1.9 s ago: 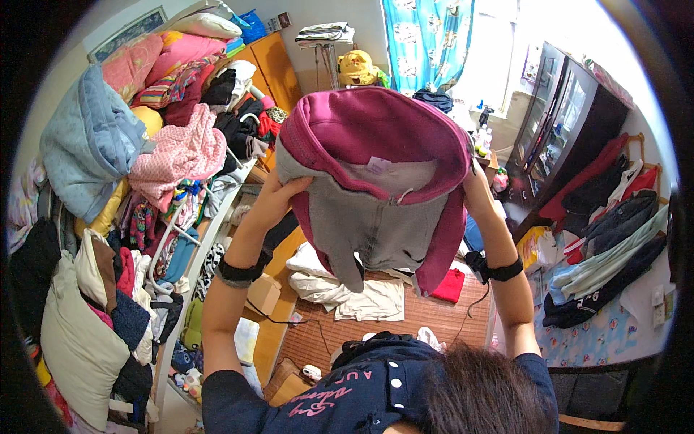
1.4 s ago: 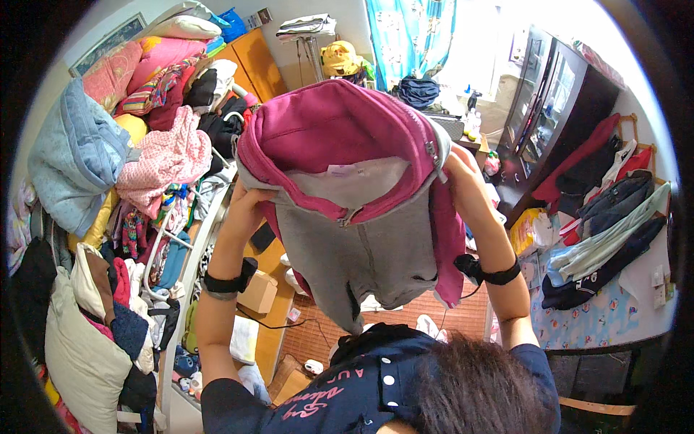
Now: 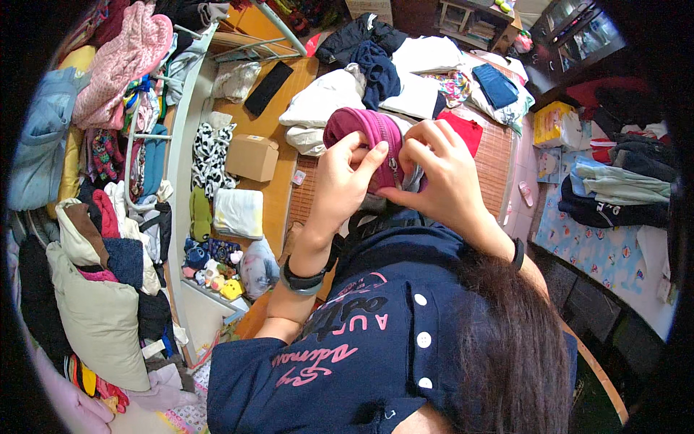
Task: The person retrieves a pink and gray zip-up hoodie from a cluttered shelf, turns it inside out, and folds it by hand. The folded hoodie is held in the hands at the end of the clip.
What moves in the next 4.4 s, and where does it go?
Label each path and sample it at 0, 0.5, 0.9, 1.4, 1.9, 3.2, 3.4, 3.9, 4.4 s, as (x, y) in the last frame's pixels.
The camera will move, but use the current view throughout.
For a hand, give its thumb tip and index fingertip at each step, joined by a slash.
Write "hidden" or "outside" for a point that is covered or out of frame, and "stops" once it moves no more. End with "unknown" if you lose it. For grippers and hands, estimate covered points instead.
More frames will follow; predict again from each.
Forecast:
pink and gray zip-up hoodie: (371, 146) (378, 153) (396, 146) (424, 167) (415, 172) (352, 169) (364, 167) (361, 143) (357, 160)
left hand: (382, 145)/(378, 156) (391, 165)/(371, 172) (406, 175)/(393, 160) (422, 225)/(424, 184) (370, 235)/(371, 187) (291, 121)/(342, 110) (334, 142)/(345, 113) (330, 147)/(304, 115) (324, 150)/(304, 123)
right hand: (391, 187)/(420, 165) (412, 182)/(421, 175) (431, 166)/(446, 160) (475, 166)/(495, 167) (485, 113)/(496, 119) (395, 201)/(400, 171) (383, 193)/(393, 151) (441, 108)/(424, 103) (412, 172)/(416, 130)

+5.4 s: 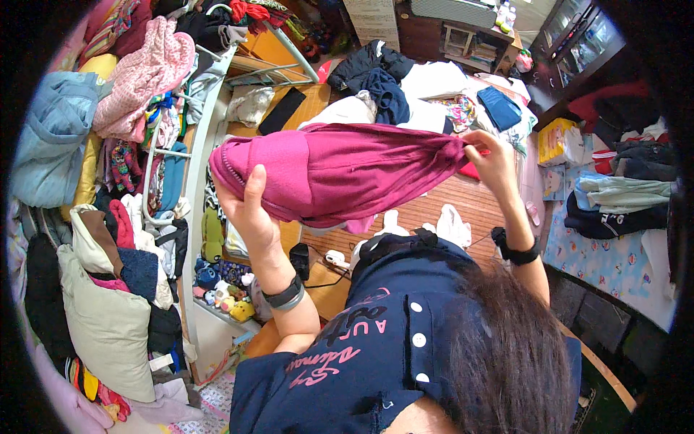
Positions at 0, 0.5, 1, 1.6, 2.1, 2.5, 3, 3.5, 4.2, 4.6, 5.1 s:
pink and gray zip-up hoodie: (336, 174) (353, 168) (353, 172) (390, 171) (413, 182) (421, 190) (430, 180) (398, 152) (446, 143) (459, 131) (450, 113)
left hand: (259, 166)/(233, 143) (248, 164)/(222, 142) (252, 169)/(222, 145) (300, 181)/(290, 144) (315, 151)/(315, 130) (365, 137)/(369, 131) (405, 123)/(420, 124) (346, 125)/(357, 119) (400, 168)/(395, 123) (370, 71)/(364, 57) (368, 90)/(371, 44)
right hand: (463, 148)/(461, 140) (481, 130)/(457, 134) (479, 146)/(468, 142) (513, 155)/(502, 133) (518, 190)/(516, 190) (477, 231)/(489, 229) (473, 187)/(468, 181) (454, 145)/(458, 129) (483, 79)/(484, 61) (569, 96)/(586, 102) (558, 92)/(568, 94)

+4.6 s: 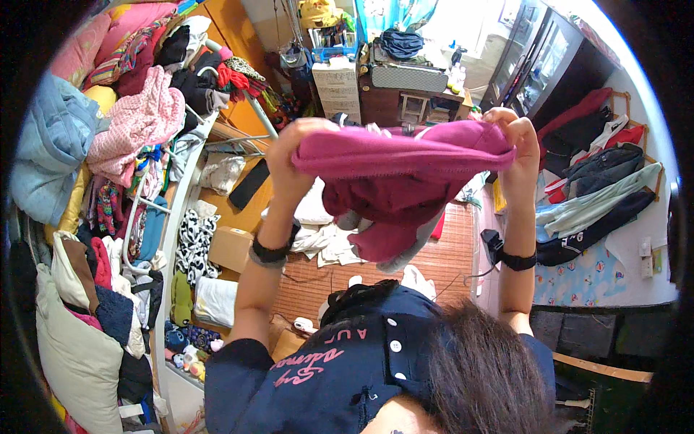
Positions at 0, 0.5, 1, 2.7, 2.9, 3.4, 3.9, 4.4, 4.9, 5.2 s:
pink and gray zip-up hoodie: (399, 182) (393, 171) (393, 170) (362, 179) (366, 142) (341, 114) (330, 105) (329, 118) (370, 147) (387, 237)
left hand: (331, 142)/(327, 131) (329, 157)/(332, 120) (321, 154)/(325, 121) (294, 148)/(290, 128) (319, 180)/(320, 158) (284, 72)/(296, 66) (266, 55)/(285, 44) (261, 54)/(287, 42) (352, 113)/(355, 78) (354, 265)/(367, 252)
right hand: (487, 135)/(502, 135) (484, 136)/(492, 135) (473, 132)/(478, 128) (415, 113)/(404, 123) (369, 66)/(357, 75) (386, 35)/(372, 38) (387, 28)/(372, 34) (357, 77)/(345, 67) (412, 119)/(404, 117) (411, 273)/(405, 266)

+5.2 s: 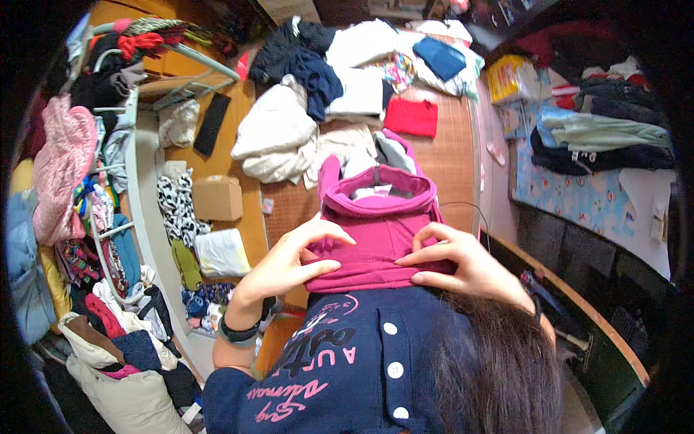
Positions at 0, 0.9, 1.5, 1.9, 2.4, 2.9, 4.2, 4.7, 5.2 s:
pink and gray zip-up hoodie: (377, 222) (399, 205) (401, 198) (409, 193) (406, 170) (394, 173) (402, 171) (407, 178) (494, 125)
left hand: (341, 267)/(354, 244) (351, 215)/(348, 215) (388, 155)/(390, 150) (416, 146)/(419, 147) (415, 124)/(426, 115) (412, 138)/(416, 134) (394, 213)/(404, 206) (356, 182)/(361, 171) (382, 85)/(367, 75)
right hand: (414, 277)/(405, 262) (429, 246)/(433, 235) (425, 248)/(429, 239) (432, 229)/(432, 211) (416, 233)/(410, 214) (409, 211)/(410, 190) (442, 211)/(438, 189) (445, 198)/(459, 194) (570, 130)/(597, 131)

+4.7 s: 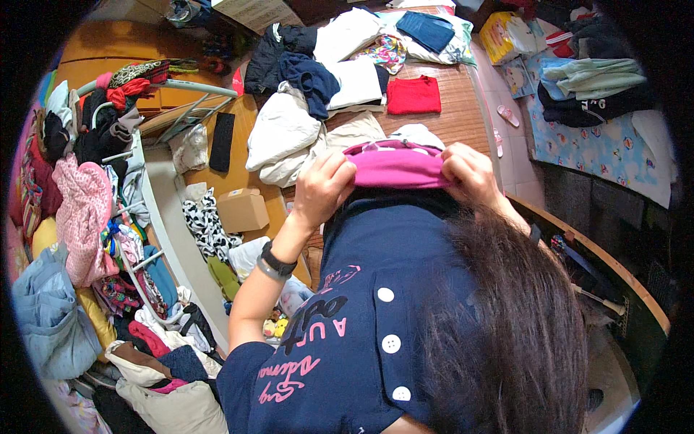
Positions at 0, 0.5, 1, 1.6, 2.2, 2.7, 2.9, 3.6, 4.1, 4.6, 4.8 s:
pink and gray zip-up hoodie: (397, 165) (443, 96) (455, 231) (423, 205) (412, 190) (399, 146) (413, 146) (410, 158) (385, 197) (378, 217) (374, 216)
left hand: (350, 178)/(351, 167) (333, 85)/(314, 82) (316, 259)/(329, 225) (345, 212)/(338, 190) (335, 213)/(338, 202) (362, 146)/(350, 119) (373, 145)/(358, 126) (335, 161)/(333, 144) (333, 260)/(330, 228) (317, 297)/(316, 268) (310, 288)/(300, 253)
right hand: (440, 177)/(452, 171) (529, 77)/(562, 68) (584, 232)/(579, 185) (491, 213)/(495, 196) (469, 211)/(470, 186) (429, 162)/(420, 139) (438, 168)/(437, 152) (470, 159)/(468, 144) (457, 162)/(466, 145) (459, 180)/(472, 167) (452, 198)/(455, 177)

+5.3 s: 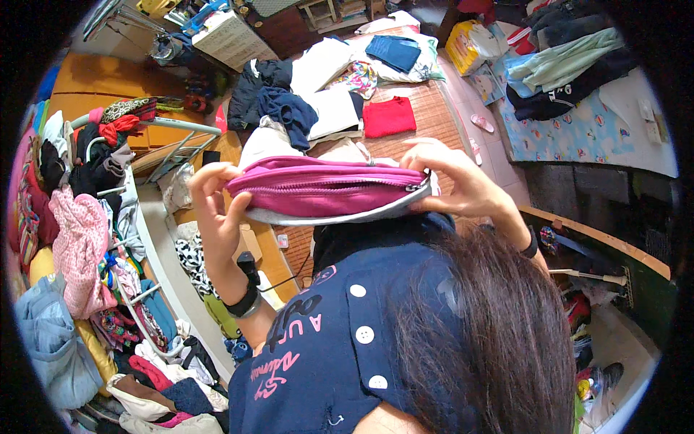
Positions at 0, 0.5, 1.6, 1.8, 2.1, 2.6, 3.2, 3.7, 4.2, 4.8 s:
pink and gray zip-up hoodie: (331, 189) (336, 177) (321, 148) (325, 152) (333, 155) (330, 163) (329, 191) (322, 188) (332, 180) (297, 139)
left hand: (249, 189)/(235, 170) (345, 203)/(338, 187) (326, 143)/(319, 138) (276, 144)/(274, 146) (233, 170)/(230, 172) (325, 177)/(314, 169) (296, 159)/(293, 164) (263, 178)/(254, 183) (285, 146)/(282, 131) (237, 141)/(247, 104)
right hand: (411, 207)/(406, 176) (374, 219)/(364, 185) (338, 163)/(344, 121) (354, 155)/(361, 127) (421, 117)/(411, 87) (347, 197)/(345, 164) (343, 227)/(347, 206) (367, 209)/(358, 184) (349, 189)/(333, 177) (392, 170)/(364, 147)

